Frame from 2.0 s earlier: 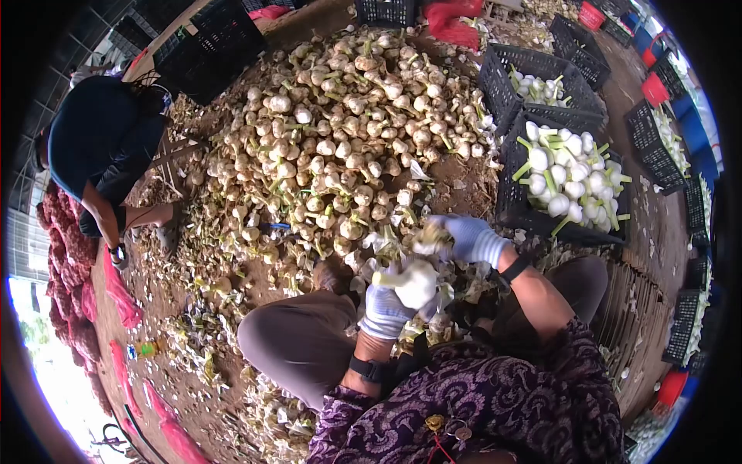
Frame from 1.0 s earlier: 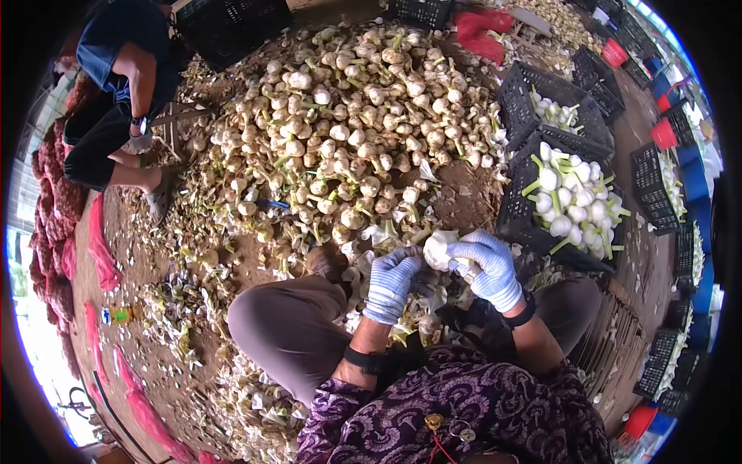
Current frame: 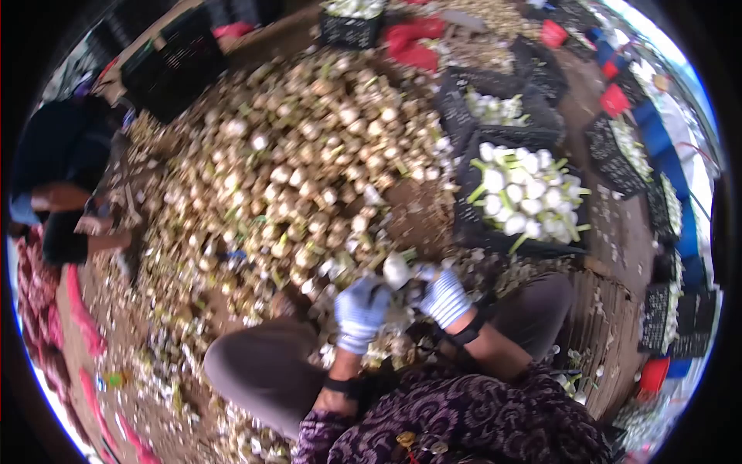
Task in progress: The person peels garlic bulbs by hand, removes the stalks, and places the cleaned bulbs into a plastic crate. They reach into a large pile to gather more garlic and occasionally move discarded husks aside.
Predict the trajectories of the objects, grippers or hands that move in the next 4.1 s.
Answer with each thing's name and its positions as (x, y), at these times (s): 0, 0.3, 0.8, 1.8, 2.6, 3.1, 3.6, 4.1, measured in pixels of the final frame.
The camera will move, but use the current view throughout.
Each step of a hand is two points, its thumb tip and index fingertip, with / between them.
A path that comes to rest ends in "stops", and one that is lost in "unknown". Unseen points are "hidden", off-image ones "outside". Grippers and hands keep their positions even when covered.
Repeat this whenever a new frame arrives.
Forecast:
large garlic bulb with stalk: (397, 270) (408, 269) (419, 264) hidden hidden hidden hidden hidden
garlic bulb with green stalk: (306, 256) (306, 256) (306, 256) (306, 256) (355, 274) (397, 278) (376, 271) (388, 299)
left hand: (386, 288)/(382, 286) (361, 283)/(357, 284) (403, 281)/(404, 282) (379, 296)/(374, 285) (348, 289)/(338, 261) (386, 304)/(375, 273) (373, 303)/(350, 264) (361, 296)/(375, 290)
right hand: (422, 266)/(417, 270) (434, 261)/(426, 264) (441, 260)/(438, 264) (321, 255)/(313, 242) (375, 248)/(371, 231) (390, 280)/(383, 274) (390, 287)/(379, 260) (379, 294)/(370, 279)

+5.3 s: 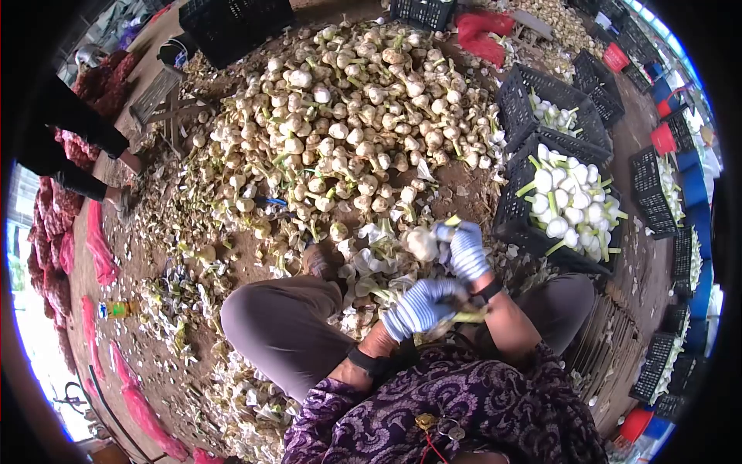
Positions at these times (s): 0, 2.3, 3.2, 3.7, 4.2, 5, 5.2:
garlic bulb with green stalk: (422, 242) (454, 247) (457, 250) (566, 219) hidden hidden hidden
left hand: (459, 308)/(464, 303) (417, 240)/(417, 237) (432, 256)/(426, 254) (424, 247)/(414, 237) (427, 267)/(422, 264) (407, 262)/(406, 251) (399, 254)/(396, 245)
right hand: (439, 230)/(436, 231) (473, 242)/(456, 237) (480, 251)/(466, 244) (588, 228)/(582, 227) (617, 197)/(618, 194) (388, 253)/(379, 246) (346, 225)/(343, 217)

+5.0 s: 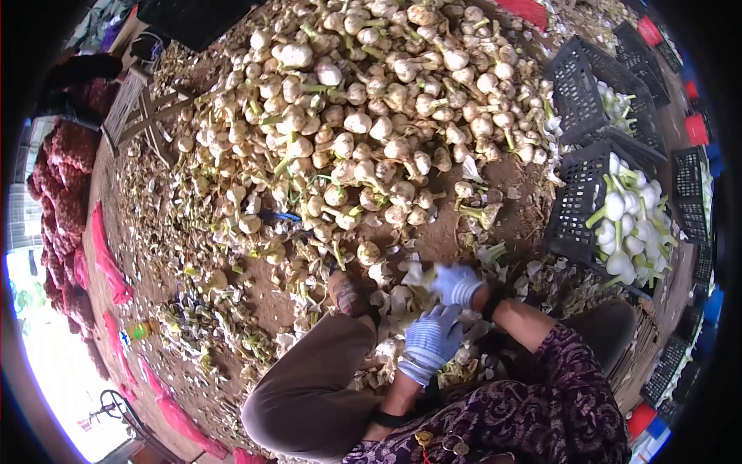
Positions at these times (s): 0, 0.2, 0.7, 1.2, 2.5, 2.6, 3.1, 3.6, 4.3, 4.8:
small garlic bulb with stalk: (369, 252) (367, 252) (418, 295) (472, 316) (483, 342) (477, 344) (481, 339) (486, 344) (503, 302) (510, 290)
left hand: (459, 323)/(458, 307) (452, 318)/(448, 303) (427, 315)/(412, 281) (477, 347)/(472, 323) (496, 384)/(487, 340) (490, 387)/(490, 352) (463, 366)/(492, 357) (459, 351)/(447, 329) (489, 348)/(488, 338) (410, 301)/(417, 301)
right hand: (432, 290)/(420, 279) (379, 255)/(373, 243) (436, 297)/(425, 268) (489, 318)/(479, 302) (505, 365)/(505, 339) (499, 365)/(502, 342) (520, 332)/(534, 298) (517, 343)/(512, 337) (536, 306)/(533, 298) (538, 289)/(527, 288)

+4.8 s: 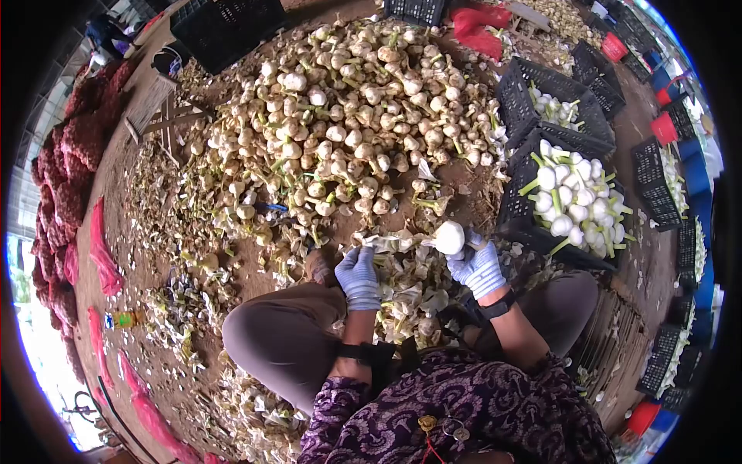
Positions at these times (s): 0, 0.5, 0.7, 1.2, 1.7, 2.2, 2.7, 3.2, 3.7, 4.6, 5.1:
small garlic bulb with stalk: (449, 237) (428, 242) (388, 268) (384, 272) (390, 274) (397, 282) (404, 291) (413, 301) (422, 296) (412, 289) (407, 286)
garlic bulb with short stalk: (380, 206) (380, 206) (380, 206) (384, 199) (399, 246) (420, 260) (423, 262) (420, 268) (420, 263) (415, 254) (437, 259)
left hand: (365, 241)/(371, 244) (364, 231)/(374, 233) (376, 244)/(383, 245) (384, 251)/(386, 248) (391, 247)/(392, 240) (426, 274)/(407, 243) (428, 278)/(411, 248) (424, 280)/(417, 255) (433, 281)/(418, 246) (412, 259)/(417, 251) (402, 260)/(411, 260)
right hand: (468, 225)/(459, 227) (438, 233)/(431, 233) (417, 231)/(412, 234) (381, 221)/(381, 210) (405, 257)/(398, 241) (433, 246)/(433, 249) (432, 240)/(426, 244) (440, 263)/(433, 251) (438, 262)/(430, 249) (465, 240)/(459, 224) (448, 248)/(439, 241)

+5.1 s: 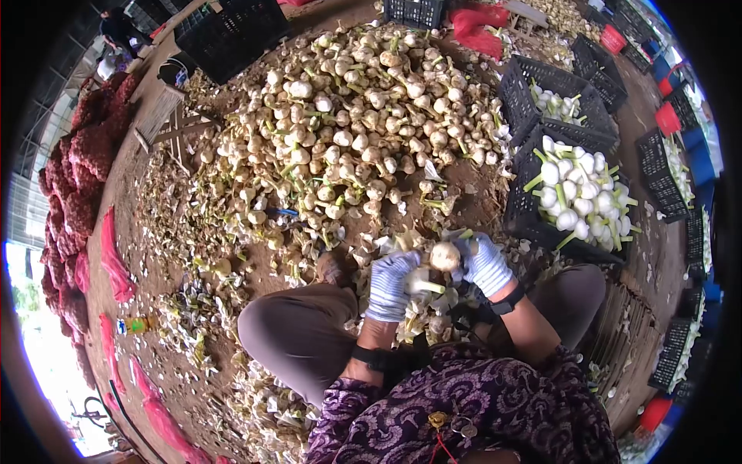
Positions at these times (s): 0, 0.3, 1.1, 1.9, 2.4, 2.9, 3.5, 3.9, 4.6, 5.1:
small garlic bulb with stalk: (415, 282) (415, 282) (414, 281) hidden hidden (420, 267) hidden hidden hidden hidden
garlic bulb with short stalk: (444, 255) (442, 241) (439, 246) (471, 229) (452, 247) (489, 191) hidden hidden hidden hidden
round garlic bulb with stalk: (372, 208) (372, 208) (372, 208) (372, 208) (372, 208) (372, 208) (370, 182) (369, 203) (402, 254) (435, 266)
left hand: (410, 257)/(418, 257) (435, 293)/(430, 276) (422, 255)/(424, 253) (416, 269)/(410, 264) (420, 245)/(425, 244) (419, 243)/(422, 238) (406, 249)/(409, 244) (395, 245)/(371, 226) (433, 263)/(405, 233) (442, 278)/(432, 240)
right hand: (454, 244)/(445, 238) (455, 241)/(454, 232) (450, 256)/(452, 247) (492, 221)/(489, 223) (476, 243)/(458, 235) (512, 190)/(504, 184) (380, 200)/(388, 187) (396, 203)/(392, 203) (433, 240)/(423, 226) (448, 243)/(441, 232)

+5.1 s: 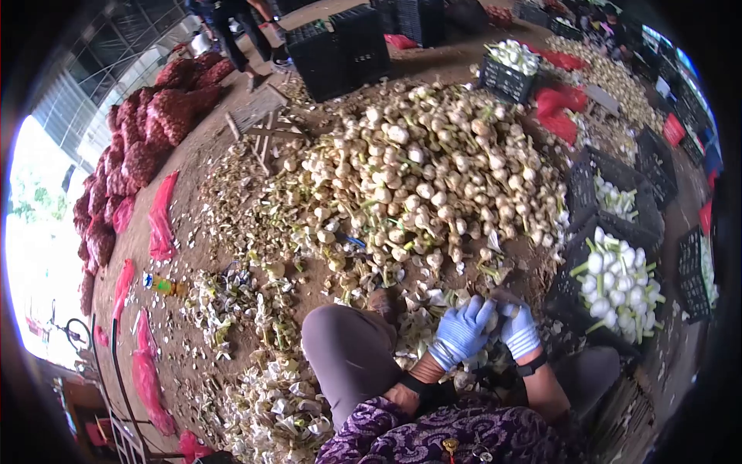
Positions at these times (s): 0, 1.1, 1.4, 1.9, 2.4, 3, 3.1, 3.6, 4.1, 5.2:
small garlic bulb with stalk: hidden (471, 341) (469, 342) (470, 340) (467, 331) (473, 335) (474, 335) (479, 338) (486, 338) (490, 336)
round garlic bulb with stalk: (492, 317) (496, 307) (494, 310) (494, 305) (509, 315) (534, 286) (527, 292) (531, 296) (541, 304) (533, 308)
left hand: (487, 333)/(489, 298) (490, 328)/(476, 291) (483, 320)/(483, 305) (477, 310)/(480, 304) (476, 317)/(480, 316) (469, 344)/(459, 336) (488, 332)/(479, 328) (494, 315)/(495, 314) (498, 318)/(499, 317) (504, 313)/(501, 311)
right hand: (500, 304)/(495, 294) (500, 313)/(496, 304) (498, 321)/(494, 303) (522, 298)/(525, 273) (509, 314)/(503, 311) (542, 283)/(534, 280) (537, 289)/(531, 285) (536, 301)/(532, 299) (525, 312)/(526, 308) (522, 321)/(527, 312)

